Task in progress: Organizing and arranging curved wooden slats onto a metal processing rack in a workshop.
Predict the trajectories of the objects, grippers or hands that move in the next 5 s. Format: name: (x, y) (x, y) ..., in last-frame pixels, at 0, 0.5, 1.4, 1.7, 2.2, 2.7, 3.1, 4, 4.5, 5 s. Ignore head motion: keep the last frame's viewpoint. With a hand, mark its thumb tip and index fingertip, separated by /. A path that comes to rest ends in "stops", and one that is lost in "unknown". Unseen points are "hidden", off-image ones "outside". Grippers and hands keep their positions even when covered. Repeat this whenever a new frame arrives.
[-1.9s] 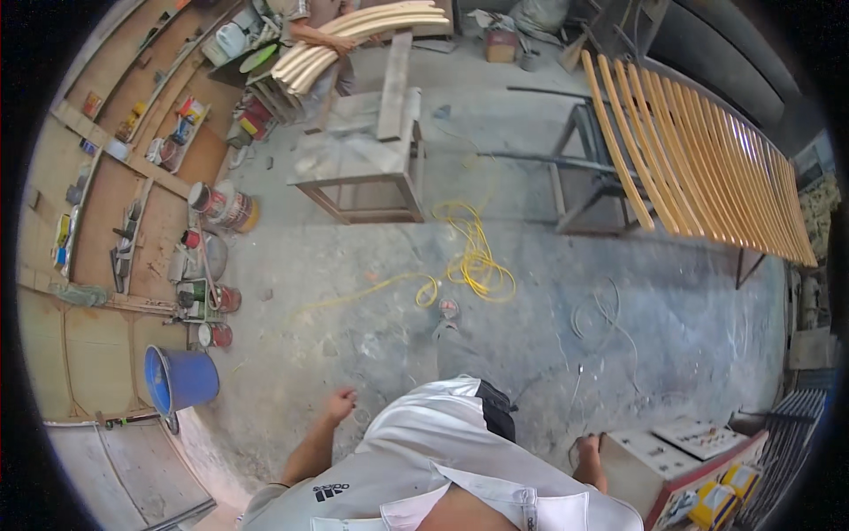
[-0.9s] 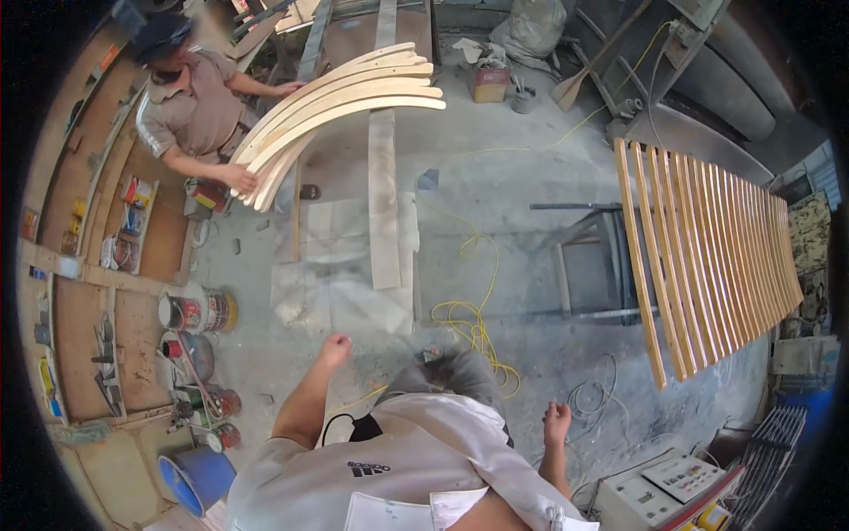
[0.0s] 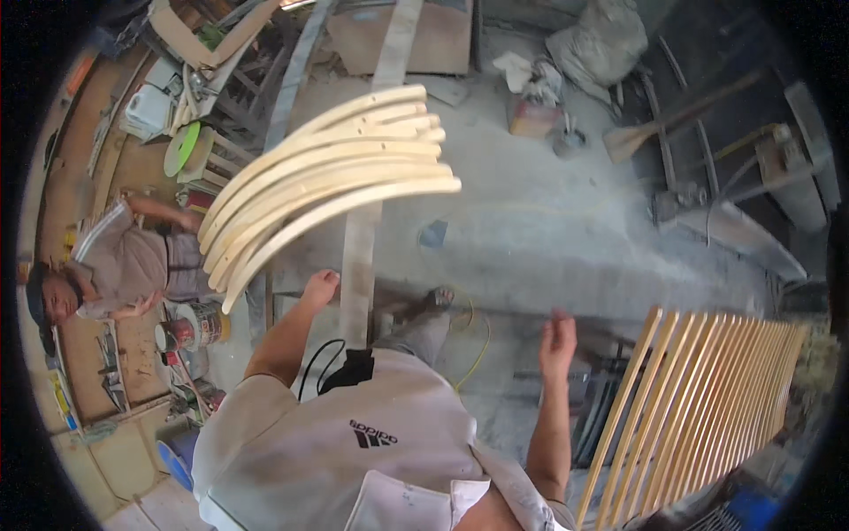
bundle of pale curved wooden slats: (312, 170) (312, 170) (298, 201) (300, 192) (307, 152) (312, 132) (309, 142) (434, 168) stops
left hand: (337, 281)/(335, 282) (319, 239)/(326, 245) (324, 221)/(333, 207) (339, 198)/(350, 188) (318, 166)/(326, 160) (328, 148)/(324, 172) (383, 138)/(366, 148) (506, 379)/(497, 387) (499, 417)/(499, 419) (475, 473)/(482, 469)
right hand: (550, 324)/(552, 316) (476, 184)/(473, 170) (314, 151)/(316, 151) (336, 137)/(335, 136) (335, 102)/(337, 105) (322, 92)/(328, 100) (340, 127)/(318, 125) (348, 297)/(334, 306) (328, 433)/(321, 439) (340, 464)/(334, 462)

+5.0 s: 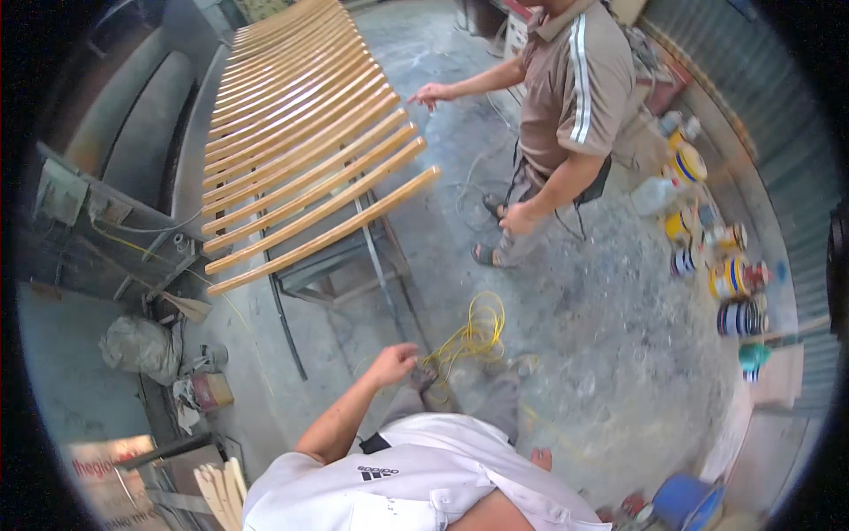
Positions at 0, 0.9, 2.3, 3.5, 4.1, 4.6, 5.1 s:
small metal air nozzle: hidden hidden (609, 68) (613, 214) (596, 231) (568, 247) (665, 280)
thin grey air hose: hidden (549, 176) (549, 176) (558, 172) (529, 198) (596, 240) (643, 272)
left hand: (413, 359)/(415, 348) (475, 225)/(468, 233) (592, 97)/(586, 97) (609, 211)/(613, 214) (596, 229)/(595, 232) (561, 254)/(561, 250) (666, 279)/(659, 277)
right hand: (532, 448)/(540, 449) (637, 280)/(638, 279) (614, 74)/(611, 72) (582, 181)/(581, 182) (561, 207)/(558, 206) (615, 217)/(612, 220) (677, 276)/(677, 264)

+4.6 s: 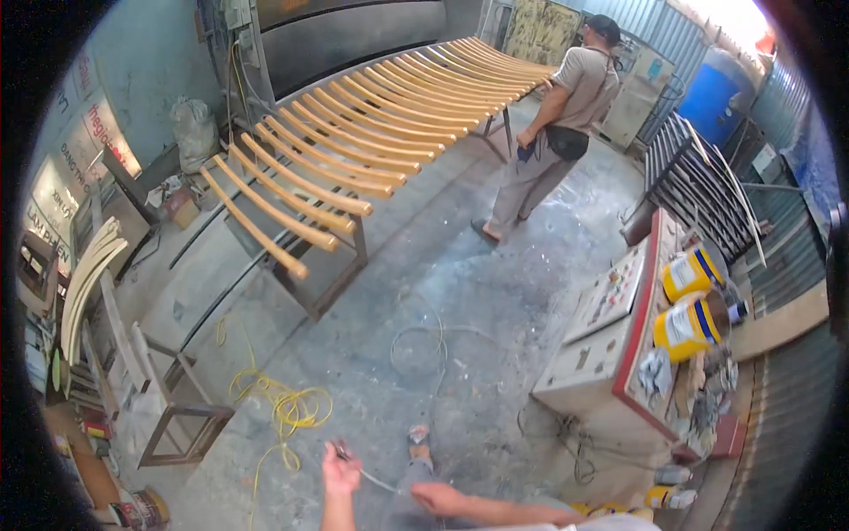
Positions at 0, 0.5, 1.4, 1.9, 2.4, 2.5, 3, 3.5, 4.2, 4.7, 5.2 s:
small metal air nozzle: (341, 451) outside outside hidden hidden hidden hidden (56, 379) (48, 374) hidden hidden
thin grey air hose: (381, 483) (290, 527) (149, 518) hidden hidden hidden hidden hidden hidden hidden hidden
left hand: (325, 444)/(333, 444) outside unknown
right hand: (417, 497)/(413, 494) outside outside/(128, 529) unknown

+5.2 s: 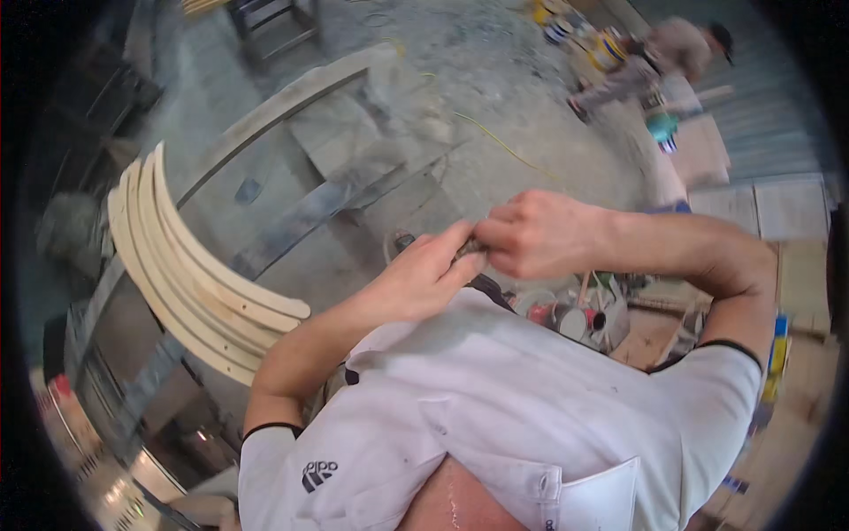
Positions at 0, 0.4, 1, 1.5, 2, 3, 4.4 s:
single pale curved wooden slat: hidden hidden (160, 301) (166, 315) (168, 311) (161, 337) (101, 375)
small metal air nozzle: (468, 247) (321, 265) (164, 199) (125, 190) (132, 226) (162, 324) (175, 299)
thin grey air hose: hidden (338, 259) (242, 167) (218, 152) (222, 196) hidden hidden
left hand: (484, 255)/(475, 242) (307, 255)/(308, 263) (222, 348)/(221, 358) (213, 345)/(210, 346) (192, 346)/(211, 343) (210, 361)/(197, 354) (135, 429)/(131, 431)
right hand: (516, 264)/(516, 250) (345, 268)/(336, 260) (175, 195)/(178, 193) (133, 193)/(131, 196) (145, 228)/(142, 238) (173, 321)/(174, 319) (169, 299)/(177, 291)

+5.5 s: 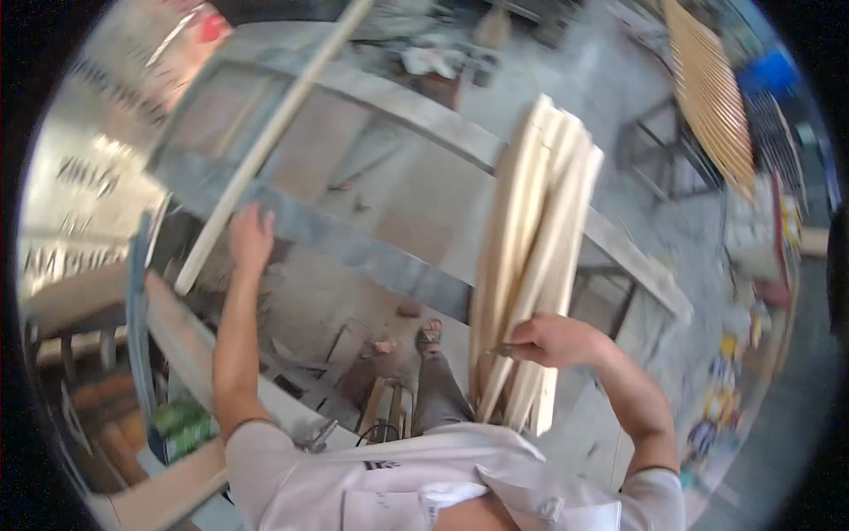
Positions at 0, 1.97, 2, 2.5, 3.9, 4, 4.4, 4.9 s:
single pale curved wooden slat: (272, 133) (272, 133) (272, 133) (272, 133) (311, 169) (300, 180) (301, 178) (304, 173)
small bunch of pale curved wooden slats: hidden (447, 202) (447, 203) (320, 167) (325, 179) (317, 187) (325, 184) (326, 178)
small metal air nozzle: (507, 350) (541, 184) (544, 186) (524, 227) (503, 152) (501, 165) (516, 204) (499, 227)
thin grey air hose: hidden hidden hidden hidden (575, 310) (582, 320) (591, 291) (578, 275)
left hand: (277, 220)/(268, 211) (438, 191)/(455, 209) (444, 195)/(457, 209) (349, 164)/(336, 132) (341, 184)/(298, 159) (269, 251)/(228, 246) (226, 313)/(226, 306) (256, 291)/(237, 293)
right hand: (515, 359)/(522, 353) (538, 193)/(546, 196) (542, 192)/(549, 196) (531, 234)/(534, 232) (513, 164)/(515, 165) (511, 170)/(518, 173) (520, 210)/(528, 215) (503, 233)/(512, 234)

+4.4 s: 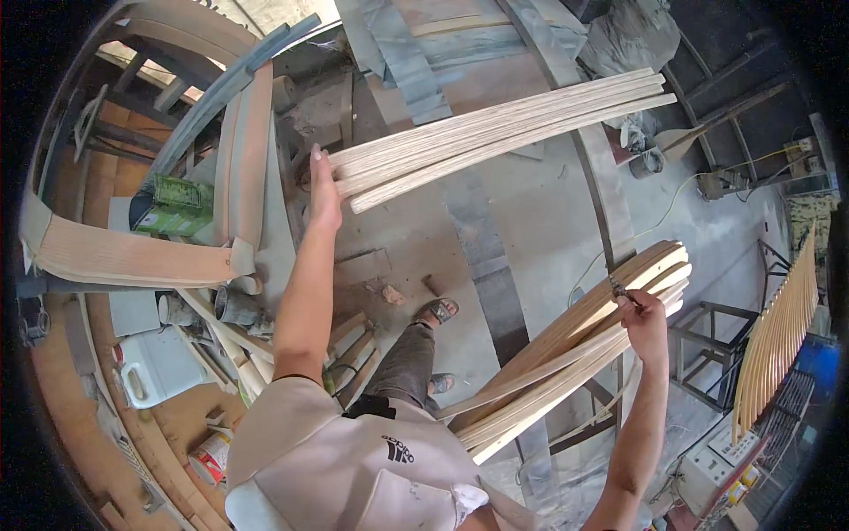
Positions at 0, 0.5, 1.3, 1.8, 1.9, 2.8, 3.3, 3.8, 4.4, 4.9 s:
single pale curved wooden slat: (488, 114) (495, 114) (517, 106) (517, 108) (518, 105) (541, 121) (541, 121) (541, 121) (511, 100) (485, 48)
small bunch of pale curved wooden slats: (501, 137) (505, 134) (523, 124) stops
single pale curved wooden slat: (564, 361) (564, 361) (564, 361) (564, 361) (564, 361) (580, 337) (567, 326) (605, 344) stops
small metal air nozzle: (620, 289) (597, 294) (682, 206) (667, 248) (684, 248) (575, 426) (515, 457) (490, 467) (520, 428) (537, 341)
thin grey air hose: (613, 398) (618, 379) (642, 378) (658, 398) (663, 394) (562, 503) hidden hidden hidden hidden
left hand: (318, 154)/(317, 148) (360, 161)/(337, 147) (367, 148)/(332, 132) (508, 149)/(526, 100) (503, 149)/(524, 100) (562, 352)/(564, 316) (469, 405)/(458, 380) (506, 318)/(507, 311) (503, 108)/(497, 111) (477, 69)/(467, 66)
right hand: (620, 297)/(620, 304) (597, 302)/(600, 307) (687, 212)/(689, 222) (672, 258)/(676, 263) (683, 267)/(688, 273) (576, 437)/(577, 439) (516, 461)/(520, 464) (491, 478)/(491, 472) (519, 440)/(516, 425) (536, 353)/(536, 344)

